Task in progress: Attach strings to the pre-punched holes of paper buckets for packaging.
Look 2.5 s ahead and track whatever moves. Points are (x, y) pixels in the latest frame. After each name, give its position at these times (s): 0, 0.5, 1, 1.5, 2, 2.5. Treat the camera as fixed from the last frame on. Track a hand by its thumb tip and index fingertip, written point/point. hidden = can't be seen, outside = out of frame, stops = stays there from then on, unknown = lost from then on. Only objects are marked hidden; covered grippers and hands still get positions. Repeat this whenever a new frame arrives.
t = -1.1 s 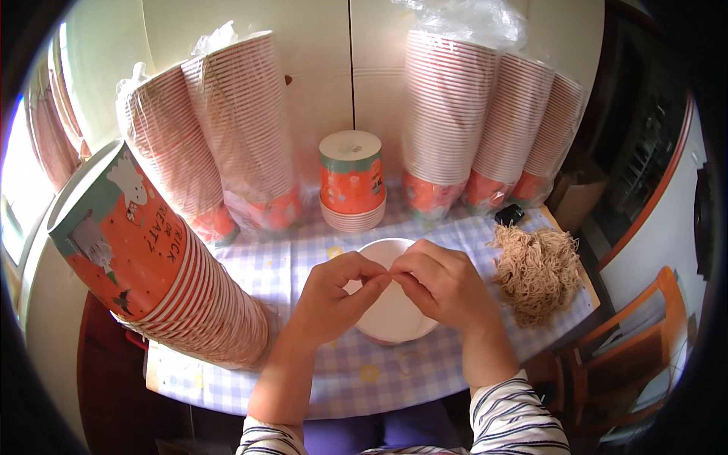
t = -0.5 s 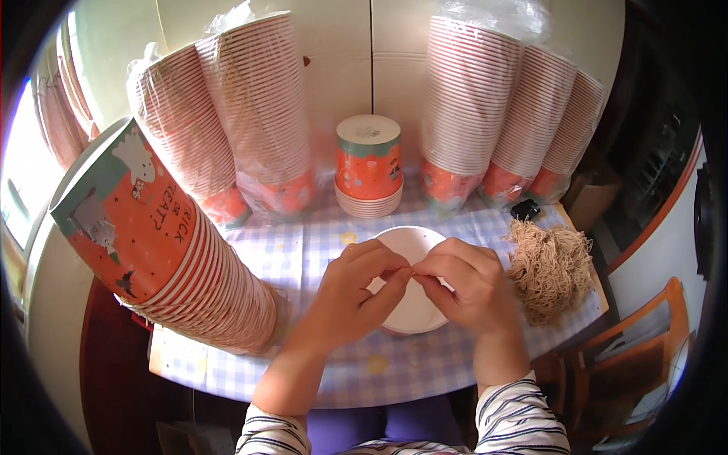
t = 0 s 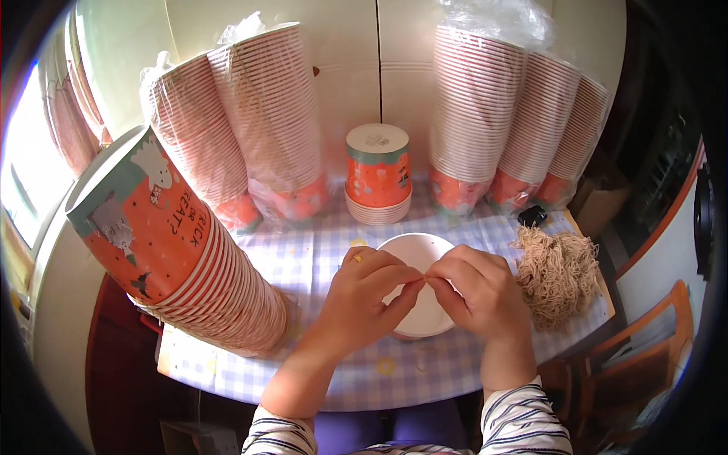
piece of tan twine: (424, 291) (423, 296) (423, 314) (434, 314) stops
left hand: (418, 285)/(418, 276) (412, 292)/(417, 286) (410, 297)/(414, 290) (418, 299)/(423, 291) (419, 301)/(428, 293) (421, 302)/(429, 293)
right hand: (431, 279)/(437, 273) (435, 289)/(434, 279) (611, 421)/(622, 366) (634, 382)/(634, 350) (636, 395)/(606, 411) (639, 391)/(609, 396)

